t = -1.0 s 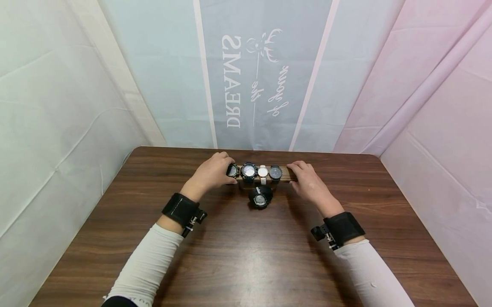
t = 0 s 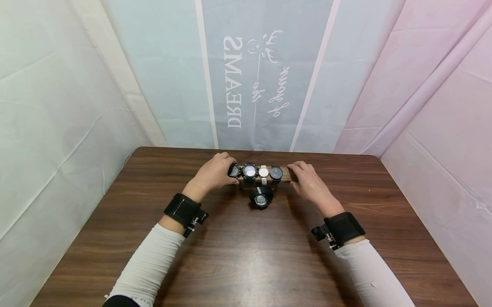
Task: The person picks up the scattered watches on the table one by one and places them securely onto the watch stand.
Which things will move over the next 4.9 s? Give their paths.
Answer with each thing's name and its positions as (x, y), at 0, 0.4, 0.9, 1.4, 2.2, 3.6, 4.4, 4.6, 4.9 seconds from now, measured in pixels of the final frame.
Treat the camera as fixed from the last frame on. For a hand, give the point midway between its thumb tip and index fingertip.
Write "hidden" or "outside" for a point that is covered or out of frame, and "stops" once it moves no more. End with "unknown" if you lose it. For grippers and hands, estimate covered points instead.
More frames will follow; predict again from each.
chunky black sports watch: (261, 198) (261, 198) (261, 198) (261, 198) (265, 198) (271, 202) (271, 187) (269, 183) (266, 180)
left hand: (240, 174) (240, 173) (243, 173) (259, 186) (268, 193) (266, 191) (261, 186) stops
right hand: (294, 175) (294, 175) (294, 175) (294, 175) (294, 175) (294, 175) (294, 175) (294, 172) (291, 165)

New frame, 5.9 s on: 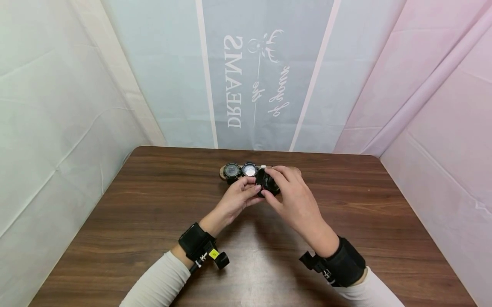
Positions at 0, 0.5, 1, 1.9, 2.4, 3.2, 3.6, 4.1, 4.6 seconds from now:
chunky black sports watch: (268, 182) (267, 184) (275, 181) (292, 178) (300, 177) (311, 176) (308, 175) (297, 175) (292, 174)
left hand: (263, 185) (265, 186) (253, 179) (229, 172) stops
right hand: (269, 182) (269, 184) (276, 181) (294, 177) (303, 175) (314, 172) (310, 172) (297, 172) (291, 172)

